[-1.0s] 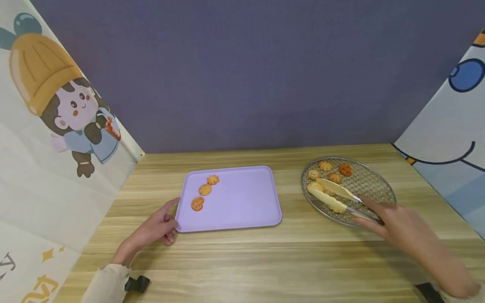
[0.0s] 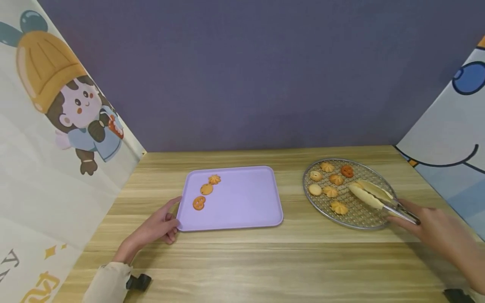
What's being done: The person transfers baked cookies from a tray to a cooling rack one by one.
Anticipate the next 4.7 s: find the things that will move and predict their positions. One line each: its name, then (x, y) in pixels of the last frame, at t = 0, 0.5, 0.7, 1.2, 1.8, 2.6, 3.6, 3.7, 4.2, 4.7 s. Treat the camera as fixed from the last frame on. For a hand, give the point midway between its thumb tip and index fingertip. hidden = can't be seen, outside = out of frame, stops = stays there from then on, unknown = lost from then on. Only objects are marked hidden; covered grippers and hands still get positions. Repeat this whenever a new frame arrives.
yellow-tipped metal tongs: (385, 203) (387, 204) (387, 203) (384, 197) (350, 208) (291, 208) (246, 186) (244, 185) (236, 184) (240, 188)
right hand: (399, 211) (402, 213) (402, 212) (401, 205) (362, 215) (298, 211) (253, 192) (250, 191) (244, 191) (246, 191)

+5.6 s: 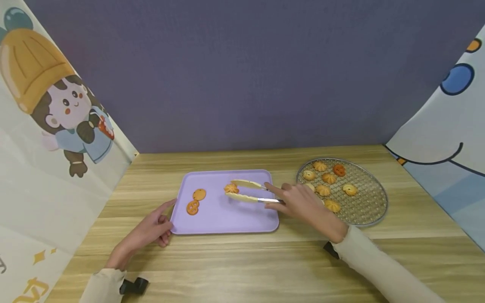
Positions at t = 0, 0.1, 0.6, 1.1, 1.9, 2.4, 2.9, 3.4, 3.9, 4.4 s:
yellow-tipped metal tongs: (259, 194) (262, 194) (284, 192) (308, 199) (359, 203) (373, 212) (379, 219) (380, 221) (380, 221) (382, 218)
golden swirl cookie: (231, 189) (233, 189) (253, 184) (278, 186) (325, 184) (340, 192) (345, 199) (348, 202) stops
right hand: (268, 197) (271, 199) (294, 198) (318, 202) (369, 211) (385, 218) (392, 226) stops

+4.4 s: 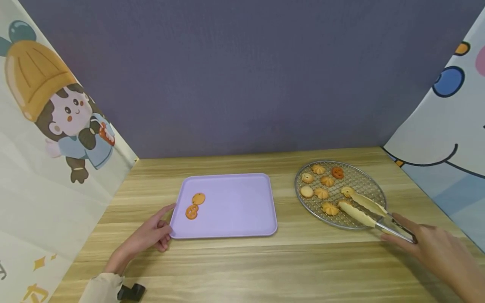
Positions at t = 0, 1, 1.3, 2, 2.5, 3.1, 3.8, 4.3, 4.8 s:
yellow-tipped metal tongs: (380, 219) (322, 205) (293, 203) (252, 196) (234, 194) (221, 197) (224, 188) (240, 190) (253, 194)
flat golden round cookie: (199, 199) (199, 199) (199, 199) (199, 199) (199, 199) (197, 196) (200, 186) (213, 187) (225, 189)
right hand: (394, 228) (331, 211) (303, 207) (260, 199) (241, 197) (226, 201) (230, 193) (246, 195) (260, 197)

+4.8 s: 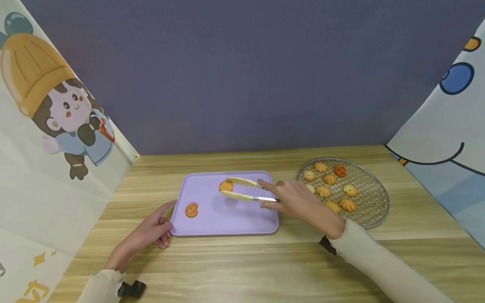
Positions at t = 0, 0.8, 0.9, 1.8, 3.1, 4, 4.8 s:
yellow-tipped metal tongs: (255, 192) (272, 194) (276, 194) (322, 198) (390, 187) (389, 191) (380, 192)
flat golden round cookie: (226, 187) (242, 187) (246, 187) (290, 184) (360, 170) (362, 178) (361, 179)
right hand: (261, 195) (282, 198) (285, 199) (331, 204) (401, 195) (402, 201) (391, 198)

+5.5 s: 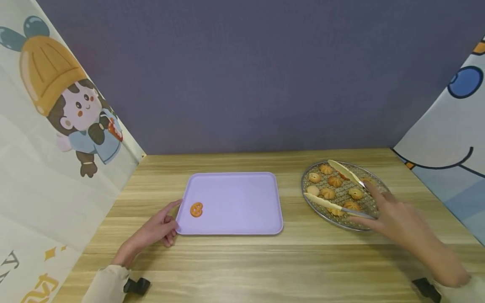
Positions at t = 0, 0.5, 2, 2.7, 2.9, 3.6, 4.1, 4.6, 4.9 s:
yellow-tipped metal tongs: (352, 197) (320, 205) (230, 209) (224, 208) (227, 203) (244, 203) (257, 205) (272, 206) (280, 207)
orange pretzel-shaped cookie: (196, 210) (196, 210) (196, 210) (199, 206) (201, 201) (214, 199) (225, 198) (238, 197) (246, 199)
right hand: (361, 200) (332, 209) (237, 213) (230, 212) (233, 208) (251, 206) (265, 208) (280, 210) (288, 212)

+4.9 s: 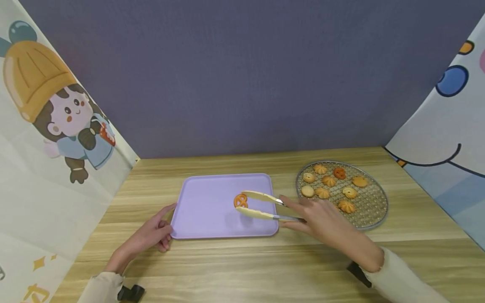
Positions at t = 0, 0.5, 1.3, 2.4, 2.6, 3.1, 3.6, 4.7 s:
yellow-tipped metal tongs: (274, 209) (289, 211) (336, 215) (404, 220) (404, 221) (404, 220) (391, 223) (332, 250)
orange pretzel-shaped cookie: (240, 201) (253, 202) (297, 197) (367, 199) (368, 201) (368, 202) stops
right hand: (282, 213) (297, 216) (344, 221) (418, 226) (419, 228) (419, 228) (403, 228) (341, 254)

